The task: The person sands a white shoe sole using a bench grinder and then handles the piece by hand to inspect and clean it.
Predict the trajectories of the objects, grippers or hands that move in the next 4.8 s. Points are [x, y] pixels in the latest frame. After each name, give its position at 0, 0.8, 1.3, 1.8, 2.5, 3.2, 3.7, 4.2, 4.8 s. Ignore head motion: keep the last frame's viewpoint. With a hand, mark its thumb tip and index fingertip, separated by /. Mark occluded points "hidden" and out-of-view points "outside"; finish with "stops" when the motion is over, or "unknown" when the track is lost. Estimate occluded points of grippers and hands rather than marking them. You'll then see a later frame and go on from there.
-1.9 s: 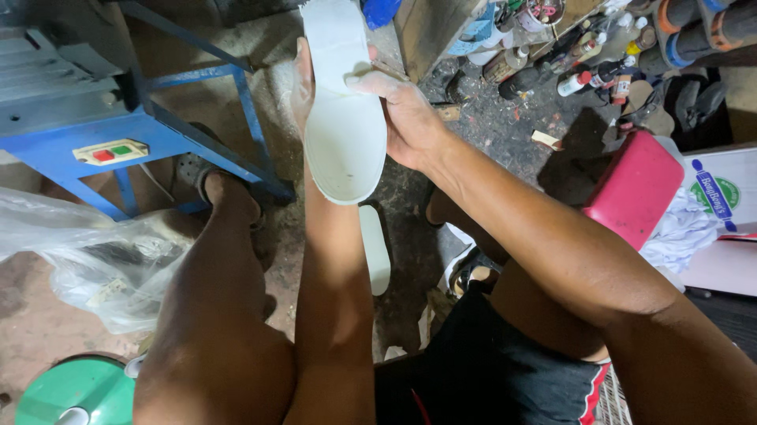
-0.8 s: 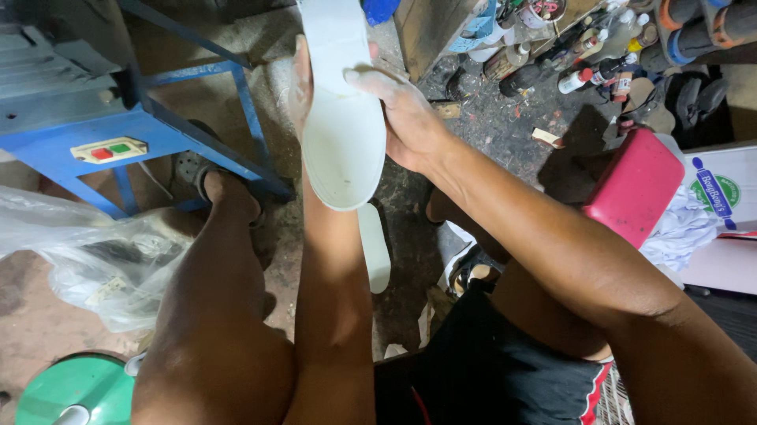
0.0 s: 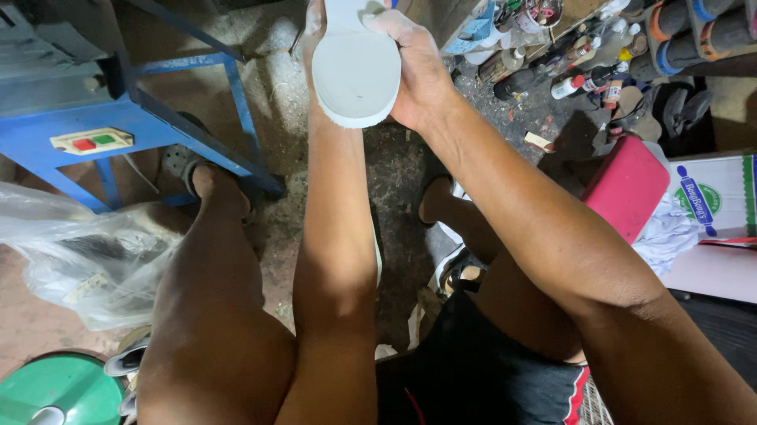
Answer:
white shoe sole: [354, 32] [360, 80] [343, 49] [343, 70] [339, 67] [396, 50] [406, 45] [401, 63] [414, 51]
right hand: [372, 24]/[351, 22] [374, 69]/[352, 65] [359, 34]/[335, 35] [356, 52]/[334, 42] [355, 53]/[334, 39] [401, 29]/[391, 21] [410, 22]/[400, 15] [408, 42]/[394, 33] [419, 28]/[407, 20]

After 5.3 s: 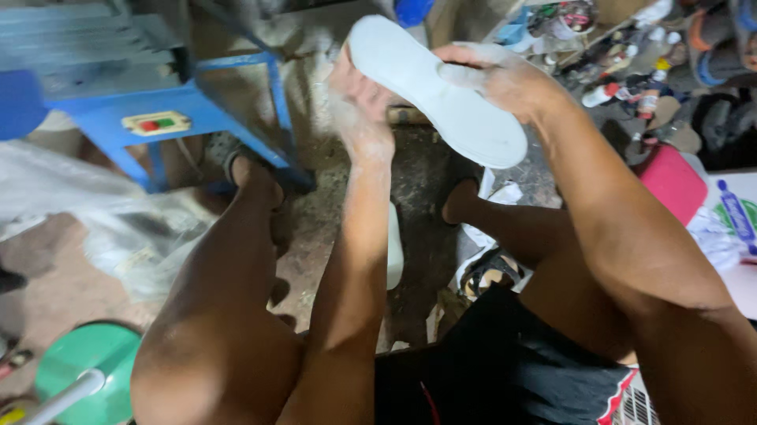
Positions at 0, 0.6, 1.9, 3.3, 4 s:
white shoe sole: [435, 91] [476, 166] [489, 125] [488, 131] [468, 139]
left hand: [317, 79]/[343, 64] [135, 127]/[155, 110] [372, 4]/outside [449, 37]/[419, 20] [404, 22]/[404, 15]
right hand: [443, 74]/[429, 64] [484, 147]/[458, 123] [474, 163]/[491, 49] [454, 168]/[510, 49] [538, 161]/[450, 139]

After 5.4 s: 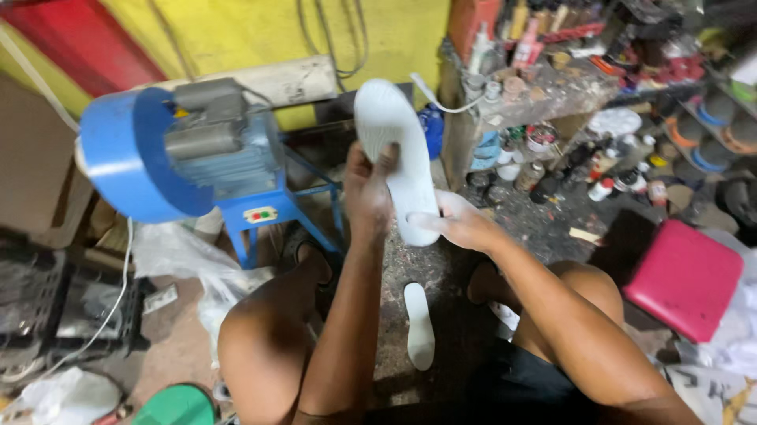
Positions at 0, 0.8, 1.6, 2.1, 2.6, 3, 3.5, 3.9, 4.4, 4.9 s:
white shoe sole: [400, 159] [381, 149] [419, 105] [422, 110] [388, 153] [354, 154] [346, 162] [363, 188] [389, 171] [388, 184]
left hand: [383, 149]/[386, 145] [326, 147]/[350, 171] [347, 131]/[355, 149] [395, 148]/[400, 151] [360, 141]/[359, 137] [329, 146]/[327, 150] [293, 147]/[308, 148] [307, 149]/[315, 151] [388, 193]/[392, 190] [347, 168]/[341, 153]
right hand: [415, 222]/[404, 207] [394, 219]/[404, 163] [430, 195]/[466, 122] [432, 195]/[460, 131] [452, 185]/[397, 189] [414, 213]/[396, 193] [407, 237]/[393, 212] [414, 243]/[401, 229] [408, 206]/[402, 196] [410, 215]/[401, 202]

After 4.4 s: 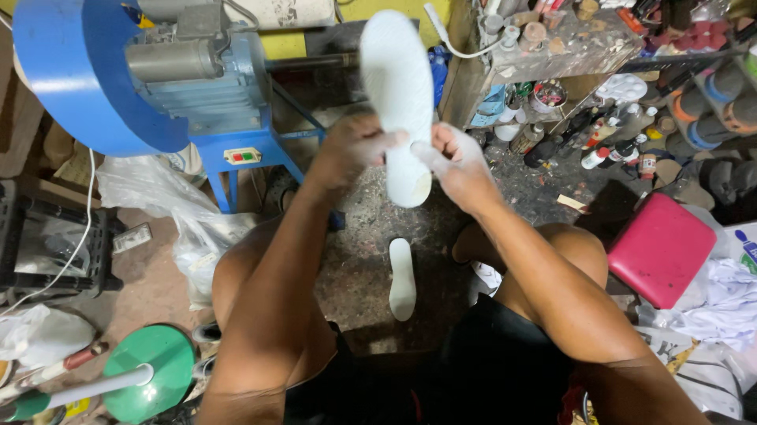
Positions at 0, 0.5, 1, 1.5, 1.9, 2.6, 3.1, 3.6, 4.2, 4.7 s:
white shoe sole: [401, 109] [397, 125] [413, 154] [413, 136] [435, 143] [447, 162] [440, 192] [424, 189] [418, 161] [397, 149]
left hand: [397, 134]/[402, 131] [353, 101]/[348, 84] [364, 102]/[345, 82] [353, 127]/[358, 136] [377, 161]/[392, 182] [427, 185]/[421, 182] [415, 104]/[405, 121] [396, 129]/[398, 116] [368, 172]/[376, 166] [388, 201]/[389, 203]
right hand: [416, 152]/[410, 141] [417, 162]/[409, 148] [440, 165]/[427, 157] [502, 114]/[467, 111] [512, 102]/[493, 110] [465, 137]/[461, 122] [450, 160]/[441, 141] [424, 154]/[405, 162] [412, 166]/[409, 162] [402, 175]/[397, 174]

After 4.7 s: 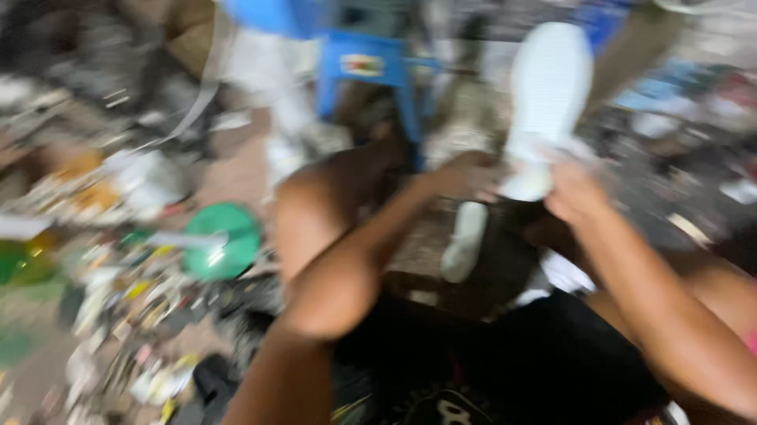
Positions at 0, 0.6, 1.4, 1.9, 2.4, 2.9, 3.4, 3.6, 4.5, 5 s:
white shoe sole: [544, 109] [570, 134] [527, 121] [498, 93] [407, 109] [571, 93] [591, 39] [592, 35] [591, 48] [588, 59]
left hand: [507, 165]/[502, 166] [391, 98]/[399, 94] [486, 135]/[492, 143] [425, 143]/[426, 144] [390, 101]/[393, 101] [529, 81]/[562, 77] [530, 37]/[590, 31] [528, 31]/[583, 21] [536, 27]/[588, 29] [535, 25]/[592, 28]
right hand: [538, 141]/[531, 137] [566, 164]/[556, 148] [549, 138]/[537, 129] [491, 117]/[473, 118] [420, 135]/[423, 128] [572, 118]/[562, 123] [592, 55]/[577, 71] [591, 45]/[578, 58] [594, 65]/[580, 72] [590, 83]/[577, 89]

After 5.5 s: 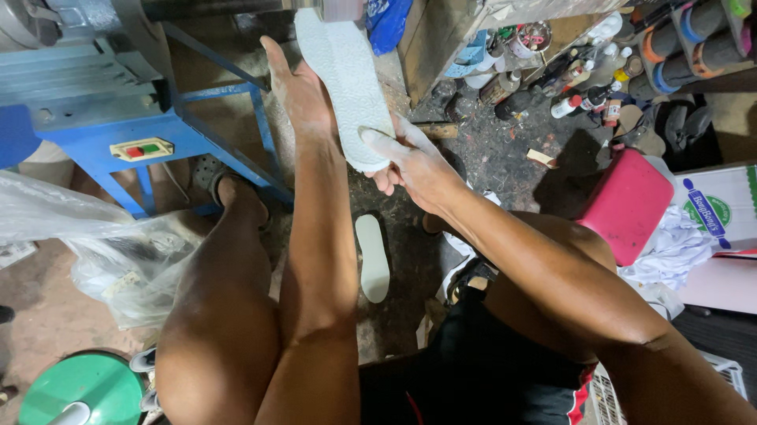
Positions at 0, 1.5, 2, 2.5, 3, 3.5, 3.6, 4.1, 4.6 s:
white shoe sole: [348, 87] [361, 55] [368, 72] [367, 88] [370, 87] [346, 60] [348, 64] [355, 82] [360, 97]
left hand: [260, 48]/[337, 33] [282, 47]/[338, 24] [283, 46]/[344, 14] [274, 52]/[336, 15] [277, 68]/[343, 40] [273, 48]/[329, 29] [274, 48]/[330, 28] [273, 47]/[339, 25] [288, 58]/[333, 45]
right hand: [368, 136]/[363, 139] [371, 76]/[358, 80] [382, 107]/[370, 103] [386, 136]/[374, 125] [390, 121]/[379, 121] [357, 79]/[348, 87] [357, 85]/[348, 92] [372, 122]/[360, 114] [384, 152]/[370, 138]

